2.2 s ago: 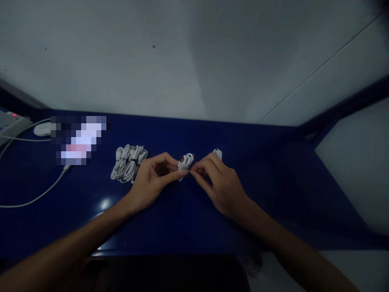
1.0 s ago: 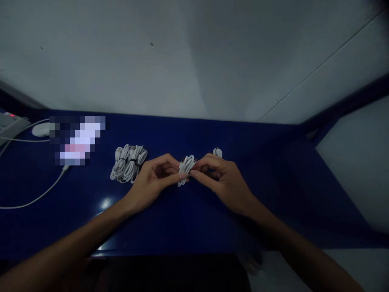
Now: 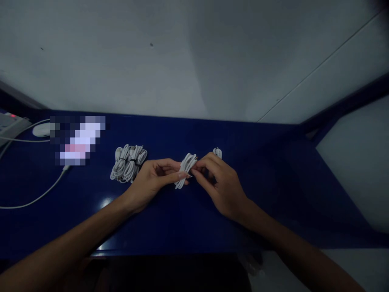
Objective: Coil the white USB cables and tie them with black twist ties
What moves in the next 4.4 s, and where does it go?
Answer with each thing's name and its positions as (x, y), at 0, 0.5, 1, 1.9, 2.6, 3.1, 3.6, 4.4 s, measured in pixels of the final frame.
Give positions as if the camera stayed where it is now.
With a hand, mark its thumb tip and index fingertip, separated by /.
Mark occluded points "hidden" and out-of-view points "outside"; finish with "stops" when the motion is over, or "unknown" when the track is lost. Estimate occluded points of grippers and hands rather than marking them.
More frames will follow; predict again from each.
coiled white USB cable: (185, 170) (187, 169) (184, 169) (185, 170) (184, 169) (172, 166) (158, 158) (159, 160)
thin white twist tie: (190, 174) (191, 173) (189, 172) (188, 172) (189, 170) (188, 167) (186, 163) (182, 168)
left hand: (189, 176)/(189, 170) (189, 175)/(189, 171) (187, 172)/(187, 171) (187, 173)/(187, 171) (185, 172)/(189, 168) (173, 158)/(185, 168) (179, 163)/(182, 161) (182, 163)/(177, 171)

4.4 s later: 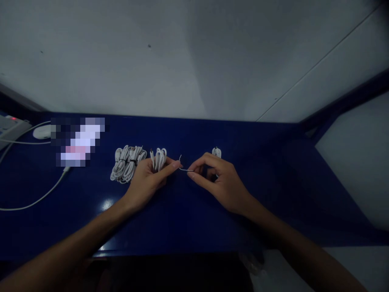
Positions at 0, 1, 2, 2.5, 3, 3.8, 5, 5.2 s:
coiled white USB cable: (159, 160) (162, 163) (162, 159) (165, 163) (177, 171) (183, 175) stops
thin white twist tie: (182, 168) (185, 168) (195, 166) (195, 166) (194, 162) stops
left hand: (182, 162)/(177, 171) (184, 165)/(181, 170) (177, 162)/(179, 158) (176, 160)/(182, 152) (176, 158)/(191, 153) (184, 166)/(189, 148) (183, 165)/(190, 164) (182, 165)/(189, 163)
right hand: (190, 174)/(189, 174) (197, 164)/(195, 169) (206, 157)/(202, 158) (206, 156)/(202, 157) (190, 168)/(183, 165) (189, 168)/(190, 171) (189, 172)/(188, 176) (188, 171)/(188, 177)

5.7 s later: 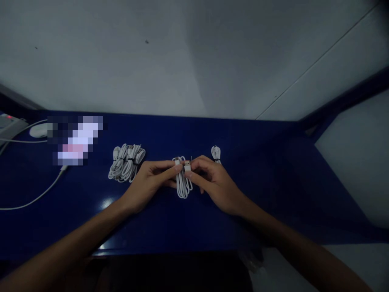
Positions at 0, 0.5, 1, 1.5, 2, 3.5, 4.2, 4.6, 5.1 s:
coiled white USB cable: (183, 178) (184, 182) (186, 183) (185, 184) (184, 185) (181, 198) stops
left hand: (183, 168)/(189, 164) (186, 170)/(194, 166) (186, 172)/(195, 168) (185, 172)/(194, 168) (185, 173)/(193, 171) (182, 185)/(189, 185) (181, 185)/(192, 187) (181, 185)/(191, 189) (182, 186)/(193, 191)
right hand: (184, 173)/(188, 178) (185, 172)/(189, 183) (187, 173)/(190, 183) (186, 172)/(189, 182) (184, 174)/(185, 184) (183, 183)/(182, 199) (186, 185)/(184, 198) stops

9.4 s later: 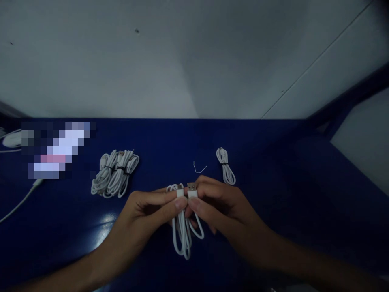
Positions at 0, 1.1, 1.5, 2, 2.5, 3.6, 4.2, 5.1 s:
coiled white USB cable: (184, 221) (184, 221) (184, 221) (184, 222) (178, 216) (186, 216) (191, 217) (190, 215)
left hand: (183, 201)/(197, 209) (183, 200)/(193, 214) (184, 200)/(196, 210) (181, 199)/(194, 210) (185, 200)/(188, 190) (178, 193)/(198, 186) (183, 193)/(205, 187) (182, 190)/(204, 186)
right hand: (187, 201)/(188, 222) (186, 200)/(188, 222) (187, 200)/(188, 223) (188, 200)/(189, 224) (189, 197)/(187, 219) (190, 203)/(197, 207) (186, 210)/(198, 208) (185, 202)/(194, 207)

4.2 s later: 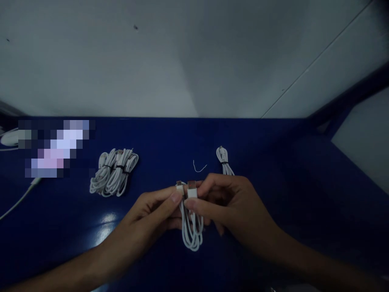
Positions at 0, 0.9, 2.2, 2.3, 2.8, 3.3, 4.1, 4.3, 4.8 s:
right hand: (185, 209)/(197, 207) (185, 201)/(194, 206) (185, 203)/(196, 204) (185, 201)/(195, 205) (187, 197)/(196, 207) (187, 197)/(196, 207) (187, 203)/(197, 207) (186, 198)/(197, 208) (186, 202)/(198, 208)

